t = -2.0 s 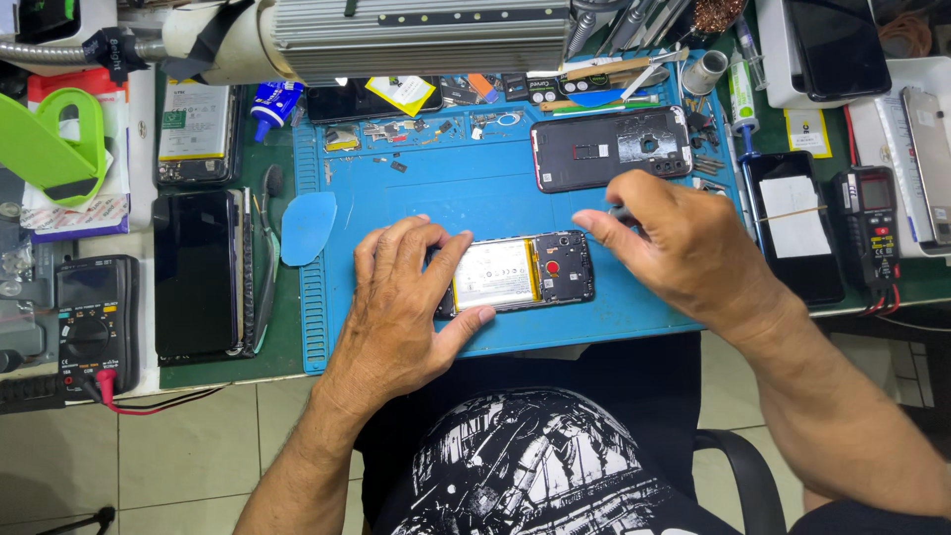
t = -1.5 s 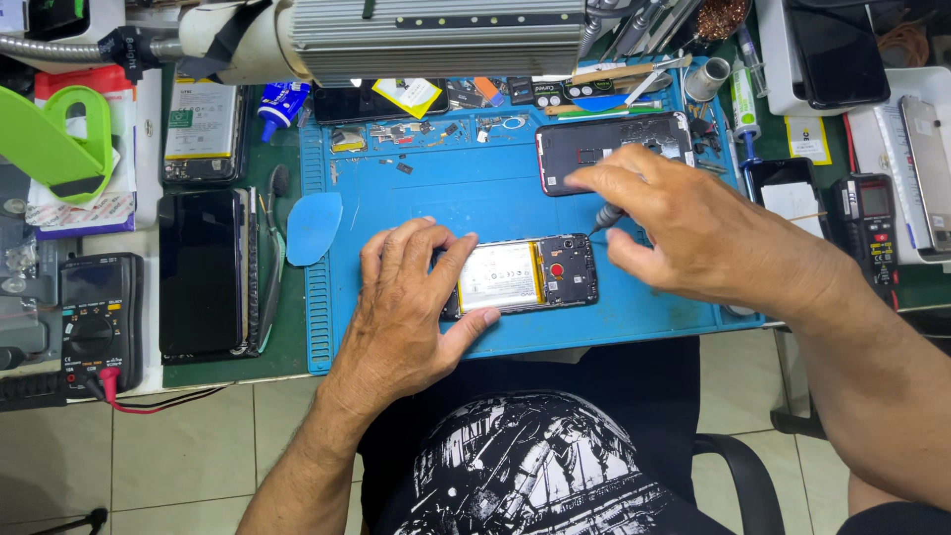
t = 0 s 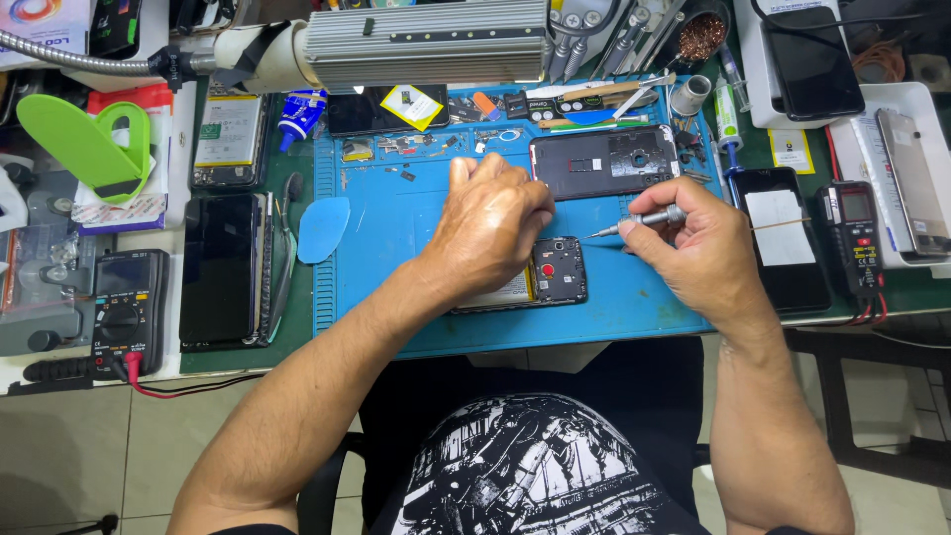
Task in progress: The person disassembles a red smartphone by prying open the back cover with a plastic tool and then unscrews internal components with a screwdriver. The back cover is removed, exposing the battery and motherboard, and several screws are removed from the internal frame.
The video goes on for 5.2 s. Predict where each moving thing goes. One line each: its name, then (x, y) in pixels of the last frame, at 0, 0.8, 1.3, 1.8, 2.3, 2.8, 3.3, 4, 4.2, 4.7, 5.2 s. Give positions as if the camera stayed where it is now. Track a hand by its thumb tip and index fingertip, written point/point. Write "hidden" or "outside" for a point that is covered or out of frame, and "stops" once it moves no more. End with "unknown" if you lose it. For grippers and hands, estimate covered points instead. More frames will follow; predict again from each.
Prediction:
silver precision screwdriver: (642, 221) (654, 220) (623, 233) (589, 225) (575, 223) (561, 220) (546, 217) (588, 212) (589, 213) (590, 212) (633, 216)
left hand: (545, 216)/(543, 218) (568, 197)/(561, 199) (519, 205)/(510, 208) (504, 301)/(484, 239) (503, 300)/(483, 238) (506, 300)/(480, 239) (510, 302)/(482, 235) (514, 249)/(506, 244) (511, 251)/(507, 241) (512, 250)/(509, 239) (547, 202)/(540, 203)
right hand: (620, 224)/(632, 204) (638, 219)/(650, 209) (601, 227)/(620, 218) (569, 219)/(585, 211) (529, 222)/(540, 219) (534, 229)/(541, 204) (540, 230)/(530, 199) (570, 216)/(575, 191) (572, 214)/(577, 188) (572, 211)/(580, 187) (613, 209)/(625, 189)

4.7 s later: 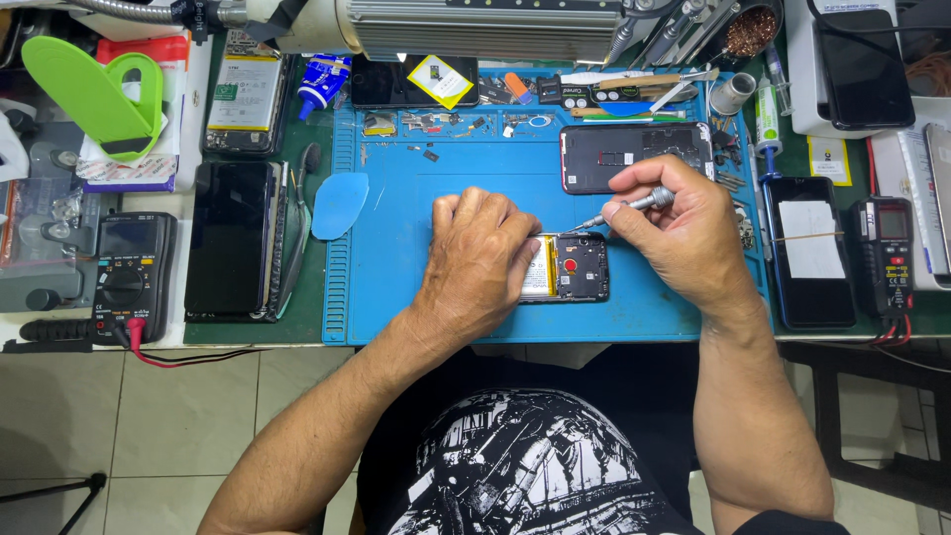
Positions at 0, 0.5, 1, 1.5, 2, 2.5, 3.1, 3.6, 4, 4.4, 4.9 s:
silver precision screwdriver: (624, 210) (669, 218) (643, 250) (611, 250) hidden hidden hidden (617, 226) (695, 236) (670, 267) (654, 266)
left hand: (539, 243)/(536, 232) (578, 196)/(571, 197) (583, 169)/(562, 174) (520, 262)/(520, 234) (516, 265)/(517, 233) (517, 269)/(516, 234) (520, 271)/(518, 234) (544, 261)/(540, 238) (587, 186)/(581, 202) (604, 163)/(588, 158) (569, 277)/(560, 252)
right hand: (606, 207)/(615, 183) (648, 208)/(663, 189) (626, 241)/(642, 218) (594, 240)/(603, 230) (554, 250)/(591, 251) (559, 264)/(567, 238) (575, 264)/(563, 232) (603, 241)/(609, 222) (671, 239)/(685, 225) (651, 266)/(663, 256) (604, 262)/(636, 270)

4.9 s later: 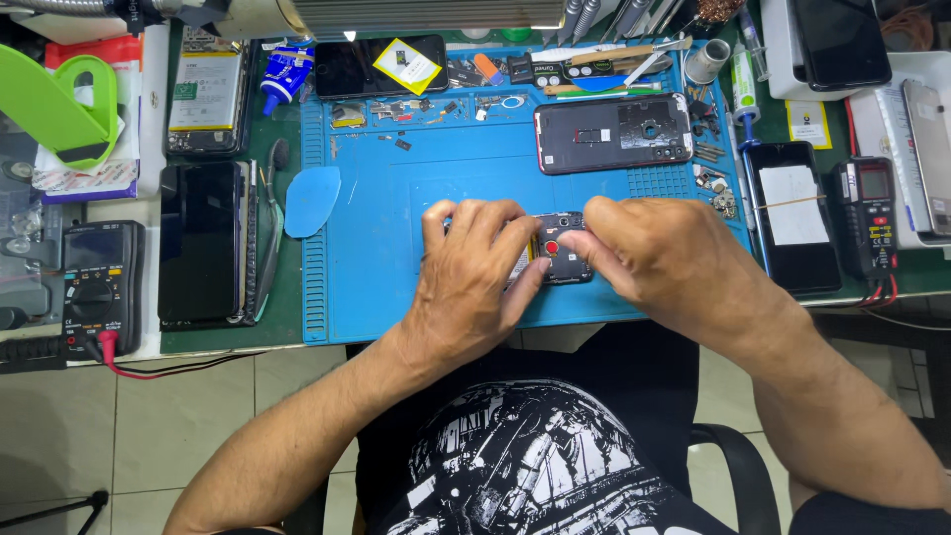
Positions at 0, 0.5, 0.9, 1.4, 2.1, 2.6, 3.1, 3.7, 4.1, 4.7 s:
silver precision screwdriver: (633, 242) (615, 241) (599, 241) (607, 234) (662, 225) (653, 218) (639, 218) (621, 218) (607, 218) (633, 228)
left hand: (547, 258)/(536, 233) (541, 281)/(523, 217) (542, 281)/(520, 214) (543, 281)/(525, 214) (541, 165)/(550, 182) (555, 191)/(540, 179) (552, 276)/(529, 219) (551, 277)/(525, 216) (552, 279)/(527, 217) (548, 237)/(540, 250)
right hand: (582, 241)/(615, 246) (588, 253)/(578, 215) (594, 253)/(582, 226) (609, 248)/(599, 221) (640, 228)/(650, 197) (634, 218)/(642, 198) (590, 216)/(612, 224) (596, 228)/(583, 192) (605, 230)/(602, 207) (616, 239)/(626, 223)

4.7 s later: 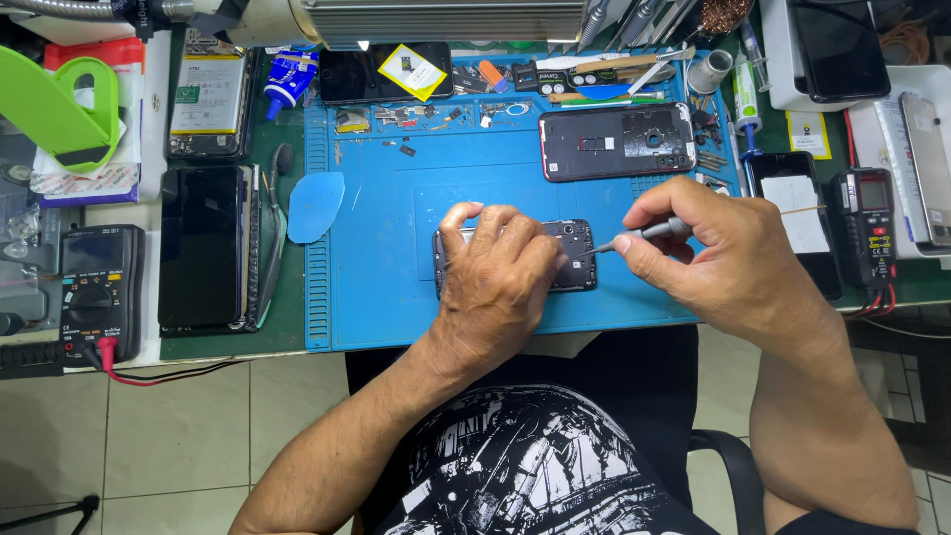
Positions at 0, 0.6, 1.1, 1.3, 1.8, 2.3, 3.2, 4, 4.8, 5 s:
silver precision screwdriver: (639, 238) (643, 258) (629, 263) (623, 265) (609, 271) (626, 268) (641, 257) (626, 249) (640, 242) (640, 242)
left hand: (555, 246)/(546, 258) (522, 251)/(509, 259) (523, 251)/(510, 256) (520, 251)/(509, 257) (514, 248)/(511, 254) (518, 248)/(516, 254) (572, 262)/(567, 269) (587, 126)/(582, 130) (559, 293)/(536, 196) (562, 287)/(539, 196)
right hand: (622, 249)/(632, 232) (622, 267)/(636, 258) (602, 286)/(584, 255) (602, 282)/(582, 252) (608, 284)/(589, 247) (627, 284)/(618, 272) (635, 269)/(634, 252) (617, 253)/(622, 241) (646, 234)/(635, 229) (646, 233)/(635, 228)

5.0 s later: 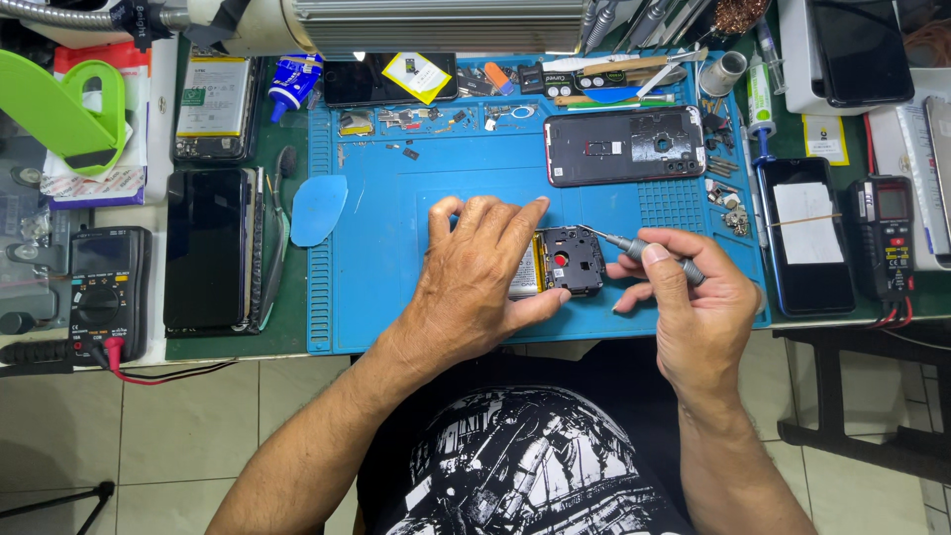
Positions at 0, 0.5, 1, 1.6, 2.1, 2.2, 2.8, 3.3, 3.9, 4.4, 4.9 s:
silver precision screwdriver: (645, 253) (649, 249) (697, 233) (709, 230) (690, 231) (674, 232) (654, 249) (648, 240) stops
black plastic motherboard cover: (574, 259) (574, 256) (563, 193) (617, 141) (604, 146) stops
left hand: (565, 297)/(542, 205) (559, 295)/(562, 209) (568, 246)/(555, 136) (591, 172)/(636, 65) (545, 169)/(524, 155) (517, 198)/(485, 211) (499, 284)/(482, 228) (462, 310)/(433, 227) (454, 311)/(439, 235) stops
right hand: (651, 244)/(640, 238) (659, 242)/(646, 237) (709, 232)/(693, 217) (725, 231)/(708, 215) (702, 229)/(693, 215) (685, 230)/(684, 217) (654, 252)/(665, 238) (605, 278)/(620, 265) (593, 294)/(601, 272) (602, 293)/(604, 274) (601, 296)/(605, 275)

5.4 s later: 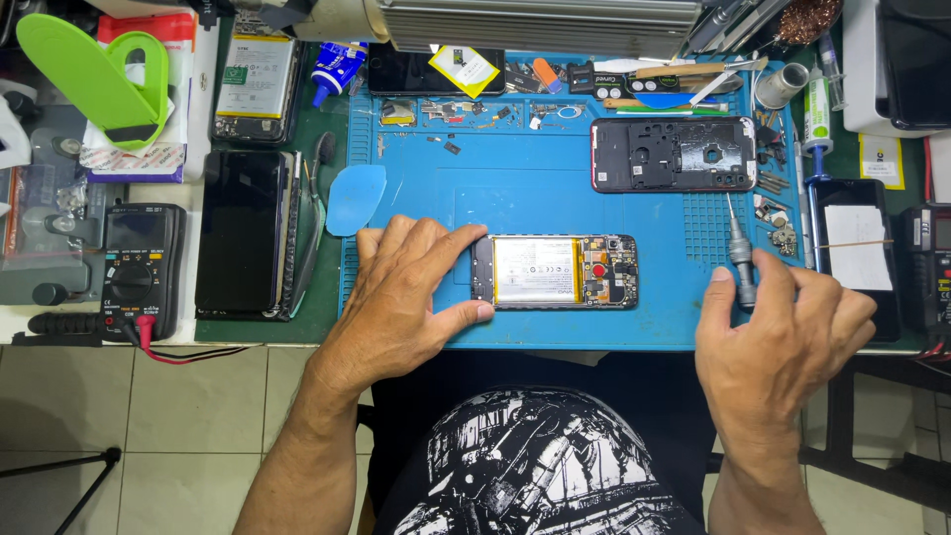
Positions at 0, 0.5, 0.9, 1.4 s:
silver precision screwdriver: (740, 253) (688, 301) (582, 361) (534, 290)
opened smartphone with exposed battery: (556, 272) (553, 273) (553, 273) (536, 275)
left hand: (492, 313)/(484, 231) (527, 329)/(518, 253) (533, 361)/(528, 364) (485, 320)/(465, 248)
right hand: (723, 273)/(758, 255) (703, 315)/(719, 296) (609, 359)/(606, 324) (536, 301)/(561, 240)

